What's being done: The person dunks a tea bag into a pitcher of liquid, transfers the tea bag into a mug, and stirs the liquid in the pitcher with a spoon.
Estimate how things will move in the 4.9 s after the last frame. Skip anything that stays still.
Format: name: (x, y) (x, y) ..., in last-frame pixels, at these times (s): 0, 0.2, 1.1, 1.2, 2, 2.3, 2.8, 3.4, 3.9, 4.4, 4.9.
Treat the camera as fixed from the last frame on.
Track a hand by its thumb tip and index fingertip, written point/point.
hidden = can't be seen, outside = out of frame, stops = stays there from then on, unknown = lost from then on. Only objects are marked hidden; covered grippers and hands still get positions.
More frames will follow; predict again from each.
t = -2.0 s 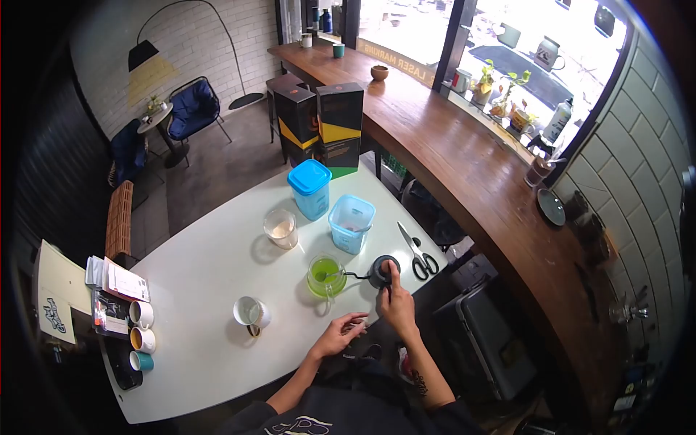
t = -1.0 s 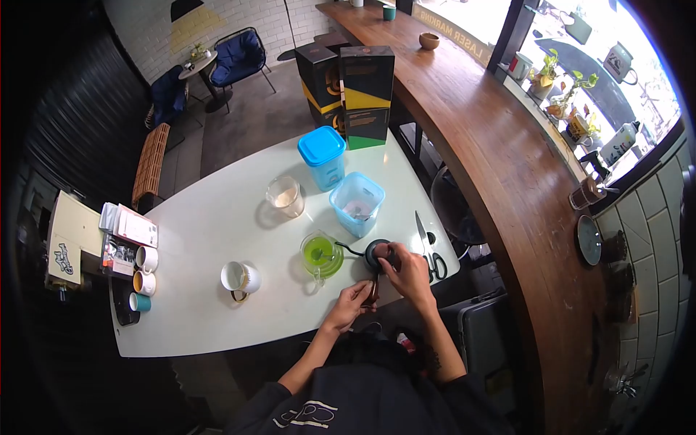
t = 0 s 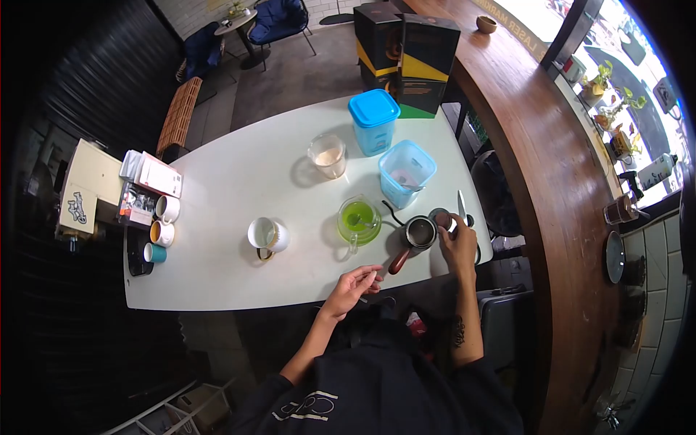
left hand: (374, 275)/(381, 267) (370, 285)/(378, 278) (373, 418)/(368, 417) (371, 428)/(365, 427) outside outside outside outside outside outside outside
right hand: (441, 229)/(450, 218) (448, 245)/(453, 238) outside outside outside outside outside outside outside outside outside

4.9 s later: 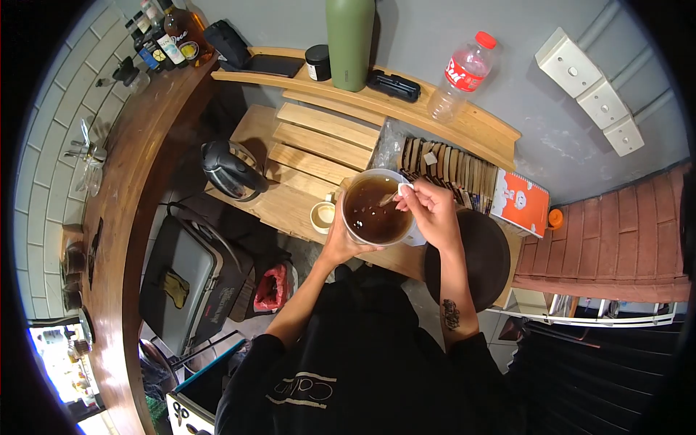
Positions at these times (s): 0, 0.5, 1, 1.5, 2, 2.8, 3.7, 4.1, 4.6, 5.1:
tea bag with string and tag: (386, 200) (381, 206) (384, 207) (385, 202) (388, 196) (391, 206) (385, 211) (378, 214) (382, 213) (370, 212)

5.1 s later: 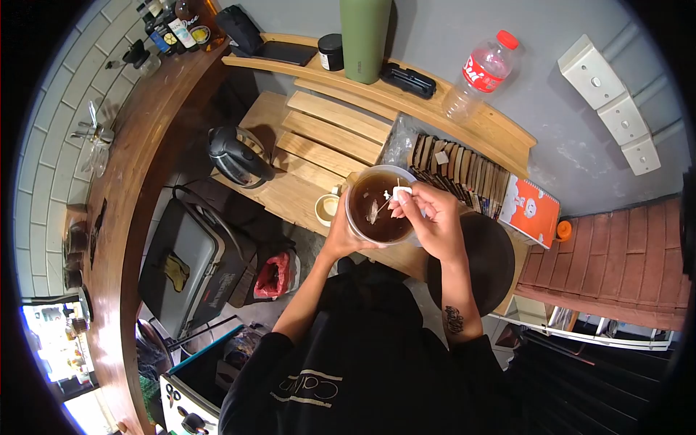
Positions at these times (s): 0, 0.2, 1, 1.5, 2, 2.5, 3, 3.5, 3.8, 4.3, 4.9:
tea bag with string and tag: (374, 211) (377, 210) (380, 220) (354, 219) (349, 227) (370, 229) (327, 255) (296, 250) (259, 268) (141, 290) (90, 207)
white mug: (327, 209) (327, 209) (327, 209) (327, 209) (329, 210) (327, 212) (330, 231) (320, 248) (275, 272) (156, 285) (108, 191)
left hand: (384, 248)/(358, 182) (384, 248)/(356, 182) (381, 248)/(354, 183) (313, 234)/(300, 216) (340, 226)/(318, 197) (341, 224)/(320, 199) (348, 246)/(321, 210) (345, 258)/(308, 224) (305, 276)/(257, 250) (182, 287)/(139, 268) (118, 199)/(101, 182)
right hand: (397, 197)/(393, 198) (395, 197)/(390, 199) (417, 194)/(411, 197) (429, 178)/(420, 187) (413, 193)/(406, 199) (444, 207)/(432, 206) (435, 227)/(414, 225) (399, 229)/(398, 232) (351, 242)/(353, 250) (242, 276)/(236, 275) (127, 193)/(119, 172)

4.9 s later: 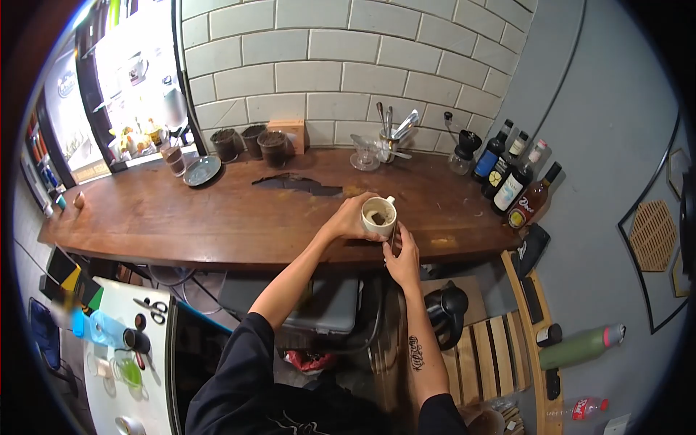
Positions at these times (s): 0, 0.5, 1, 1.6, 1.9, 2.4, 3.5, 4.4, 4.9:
tea bag with string and tag: (377, 219) (373, 186) (372, 179) (362, 171) hidden hidden hidden hidden hidden
white mug: (378, 216) (378, 192) (378, 184) stops
metal spoon: (381, 149) (381, 149) (381, 149) (381, 149) (381, 149) (422, 150) outside outside outside
left hand: (381, 239)/(380, 199) (376, 211)/(375, 176) (379, 204)/(376, 170) (359, 198)/(353, 169) (316, 261)/(318, 242) (306, 289)/(309, 275) outside/(473, 413) outside/(474, 412) outside/(476, 412)
right hand: (385, 243)/(399, 221) (383, 211)/(391, 203) (382, 200)/(389, 200) (403, 170)/(404, 174) (407, 155)/(402, 164) (435, 149)/(430, 155) outside (483, 434)/outside outside

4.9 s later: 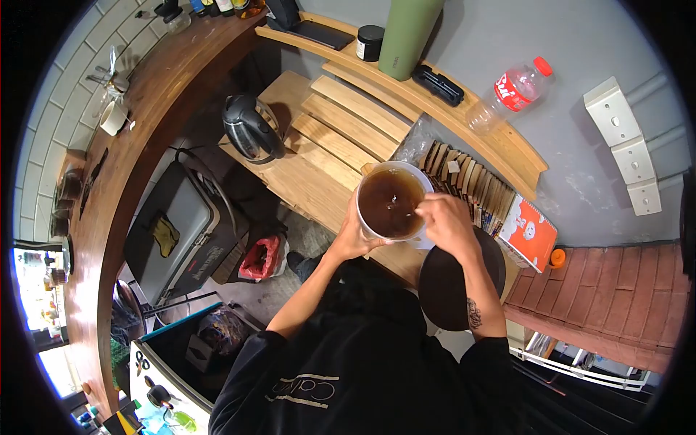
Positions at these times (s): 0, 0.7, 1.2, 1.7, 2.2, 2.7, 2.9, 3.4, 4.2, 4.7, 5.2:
metal spoon: (411, 213) (412, 212) (420, 194) (419, 185) (412, 191) (427, 195) (427, 203) (424, 196) (422, 199) (413, 211) (416, 200)
right hand: (420, 209)/(424, 212) (421, 210)/(422, 213) (431, 195)/(432, 196) (430, 190)/(430, 190) (442, 190)/(440, 193) (446, 194)/(444, 194) (437, 202)/(436, 202) (426, 200)/(428, 201) stops

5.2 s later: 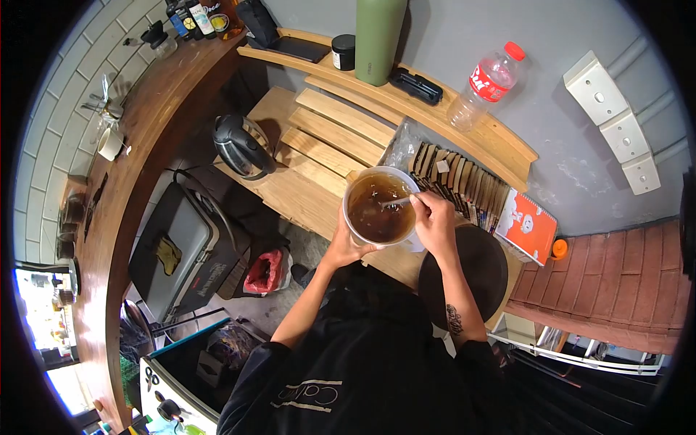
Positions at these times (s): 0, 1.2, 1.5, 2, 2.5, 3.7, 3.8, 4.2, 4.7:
metal spoon: (396, 202) (402, 213) (401, 204) (397, 215) (399, 208) (397, 219) (395, 211) (401, 208) (397, 213)

